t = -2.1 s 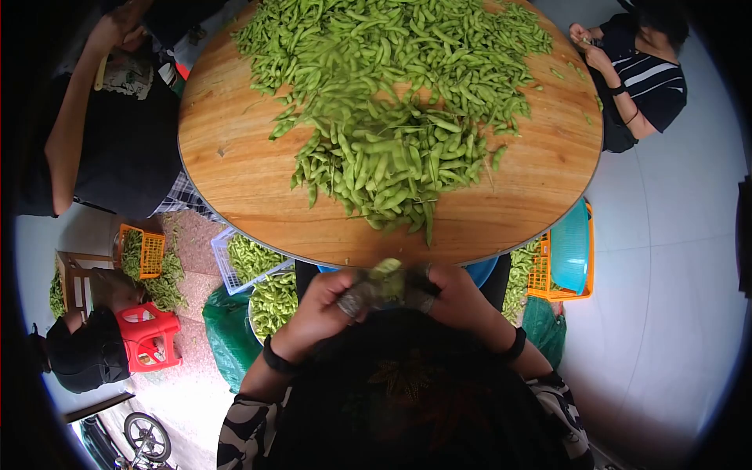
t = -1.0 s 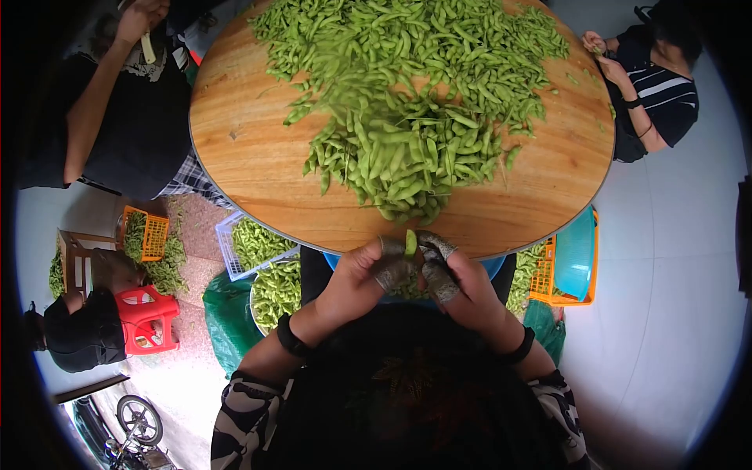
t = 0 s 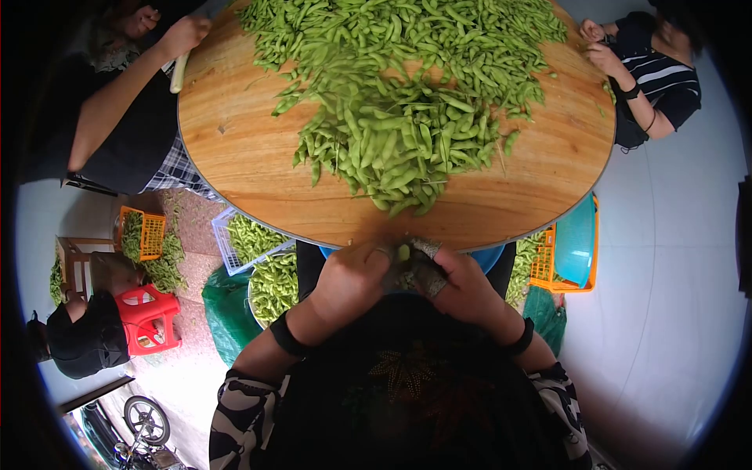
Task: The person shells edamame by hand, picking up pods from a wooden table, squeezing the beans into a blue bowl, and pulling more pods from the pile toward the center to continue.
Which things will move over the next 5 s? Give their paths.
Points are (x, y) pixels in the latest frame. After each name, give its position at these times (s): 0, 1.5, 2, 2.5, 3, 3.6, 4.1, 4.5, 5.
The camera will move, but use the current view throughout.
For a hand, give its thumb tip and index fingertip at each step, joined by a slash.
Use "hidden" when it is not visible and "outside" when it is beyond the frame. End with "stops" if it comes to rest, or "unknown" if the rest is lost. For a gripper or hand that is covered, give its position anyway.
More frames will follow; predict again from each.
green edamame pod: (404, 251) (406, 252) (418, 251) (391, 242) (395, 261) (305, 244) hidden hidden hidden
green edamame pod: hidden hidden hidden hidden hidden (399, 207) (400, 206) (405, 251) (406, 239)
left hand: (398, 261)/(384, 262) (391, 250)/(409, 243) (391, 285)/(401, 280) (363, 265)/(371, 257) (379, 303)/(385, 288) (284, 270)/(291, 254) (387, 231)/(379, 208) (391, 263)/(391, 249) (397, 260)/(401, 247)
right hand: (422, 274)/(410, 251) (415, 257)/(411, 253) (408, 273)/(421, 264) (418, 279)/(431, 256) (404, 288)/(415, 264) (409, 287)/(412, 265) (427, 258)/(435, 241) (427, 239)/(419, 235) (421, 273)/(414, 244)

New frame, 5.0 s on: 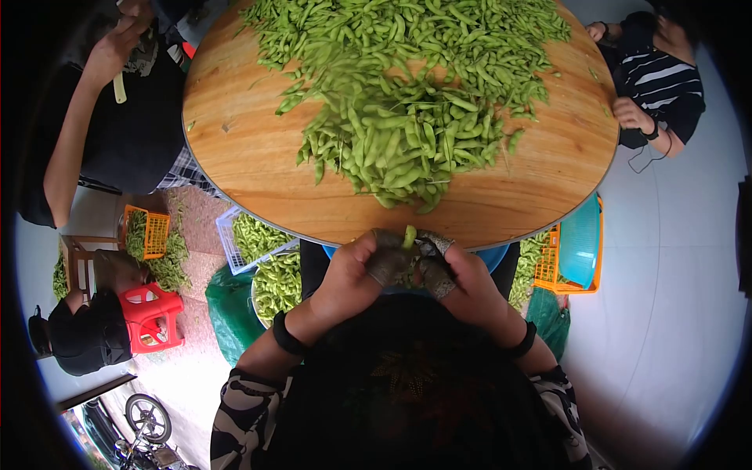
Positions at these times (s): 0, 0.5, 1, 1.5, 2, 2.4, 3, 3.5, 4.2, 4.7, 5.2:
green edamame pod: (409, 237) (405, 245) (407, 241) (416, 260) (321, 248) hidden hidden hidden hidden hidden hidden
green edamame pod: hidden hidden hidden hidden (425, 206) (426, 207) (424, 206) (420, 211) (421, 207) (422, 203) (424, 224)
left hand: (400, 258)/(405, 246) (383, 258)/(391, 248) (390, 264)/(383, 256) (396, 287)/(402, 277) (306, 267)/(314, 252) (333, 247)/(332, 225) (402, 240)/(409, 222) (401, 244)/(408, 226) (398, 243)/(401, 229) (412, 237)/(405, 226) (418, 242)/(428, 232)
right hand: (425, 271)/(417, 242) (417, 265)/(404, 248) (410, 273)/(399, 245) (414, 279)/(425, 245) (425, 274)/(431, 257) (440, 226)/(453, 211) (435, 222)/(447, 203) (441, 244)/(452, 226) (440, 231)/(454, 215) (438, 229)/(452, 212) (446, 255)/(445, 222)

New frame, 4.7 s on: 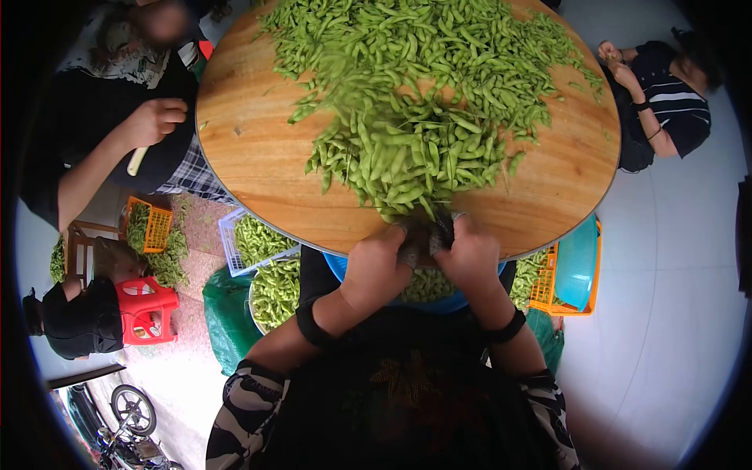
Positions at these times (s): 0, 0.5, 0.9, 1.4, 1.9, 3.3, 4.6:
green edamame pod: (423, 219) (424, 238) (427, 247) (416, 256) (417, 262) hidden hidden
green edamame pod: hidden (432, 220) (432, 220) (432, 220) (432, 220) (425, 219) (394, 265)
left hand: (411, 250)/(406, 239) (417, 255)/(427, 246) (417, 262)/(421, 256) (403, 267)/(396, 261) (400, 280)/(403, 289) (266, 243)/(252, 219) (386, 271)/(380, 266)
right hand: (437, 245)/(451, 229) (443, 269)/(443, 237) (439, 269)/(431, 238) (430, 273)/(412, 256) (427, 276)/(435, 243) (426, 226)/(451, 205) (411, 283)/(398, 280)

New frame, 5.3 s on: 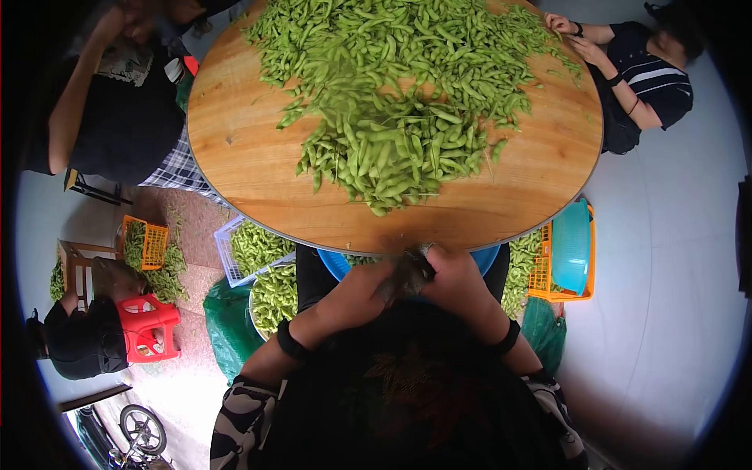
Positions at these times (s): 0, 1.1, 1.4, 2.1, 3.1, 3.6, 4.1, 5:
green edamame pod: (409, 266) (392, 255) (302, 235) hidden hidden hidden hidden hidden
green edamame pod: hidden hidden hidden (391, 217) (396, 256) (398, 238) (397, 289) (394, 287)
left hand: (391, 290)/(397, 279) (374, 272)/(384, 263) (295, 253)/(302, 231) (383, 245)/(394, 240) (384, 283)/(390, 276) (385, 257)/(386, 271) (385, 298)/(389, 307) (380, 292)/(383, 300)
right hand: (411, 277)/(419, 256) (402, 268)/(408, 238) (413, 233)/(408, 209) (416, 245)/(416, 217) (410, 267)/(390, 258) (411, 267)/(398, 258) (400, 274)/(393, 257) (409, 293)/(411, 276)

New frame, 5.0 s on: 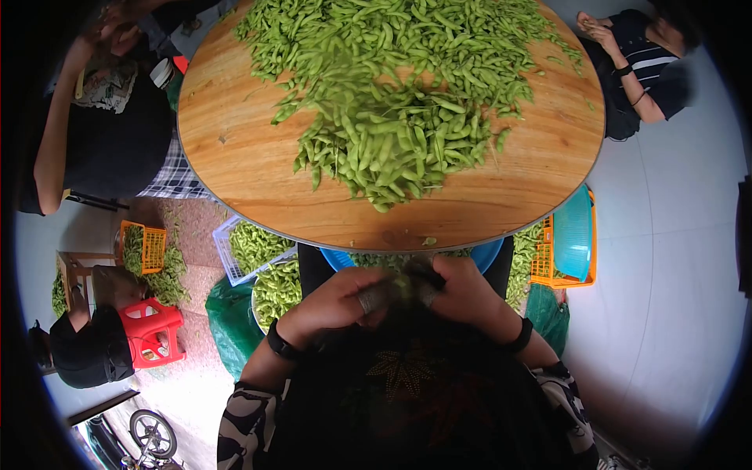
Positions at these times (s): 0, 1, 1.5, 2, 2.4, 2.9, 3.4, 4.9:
green edamame pod: (402, 286) (405, 258) (402, 285) (358, 278) hidden hidden hidden hidden
green edamame pod: hidden hidden hidden hidden hidden (411, 230) (401, 230) (403, 251)
left hand: (388, 292)/(391, 300) (397, 269)/(404, 262) (390, 254)/(401, 261) (350, 256)/(353, 254) (239, 235)/(225, 229) (392, 254)/(394, 240) (393, 257)/(398, 244) (394, 265)/(394, 276)
right hand: (417, 290)/(418, 273) (415, 256)/(412, 256) (410, 270)/(416, 249) (433, 257)/(432, 236) (409, 240)/(408, 221) (424, 240)/(422, 222) (419, 261)/(409, 250) (418, 255)/(413, 235)

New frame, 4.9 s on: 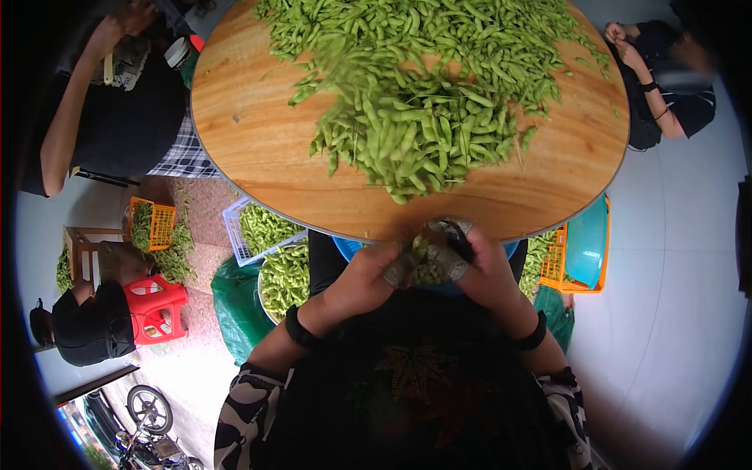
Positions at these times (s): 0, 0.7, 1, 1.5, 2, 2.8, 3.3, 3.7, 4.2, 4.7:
green edamame pod: (419, 247) (423, 250) (417, 258) (406, 235) (415, 234) (414, 246) (424, 261) (425, 264) (425, 265) (410, 264)
left hand: (409, 261)/(409, 272) (401, 275)/(415, 266) (399, 272)/(418, 255) (407, 258)/(418, 242) (408, 252)/(416, 241) (406, 261)/(410, 250) (414, 267)/(420, 286) (409, 273)/(413, 264) (412, 268)/(418, 266) (398, 264)/(406, 268)
right hand: (435, 252)/(431, 230) (431, 259)/(440, 240) (426, 268)/(437, 250) (419, 260)/(415, 251) (430, 266)/(428, 226) (431, 268)/(422, 238) (426, 264)/(427, 259) (437, 268)/(441, 247) (425, 269)/(437, 249) (410, 269)/(425, 243)

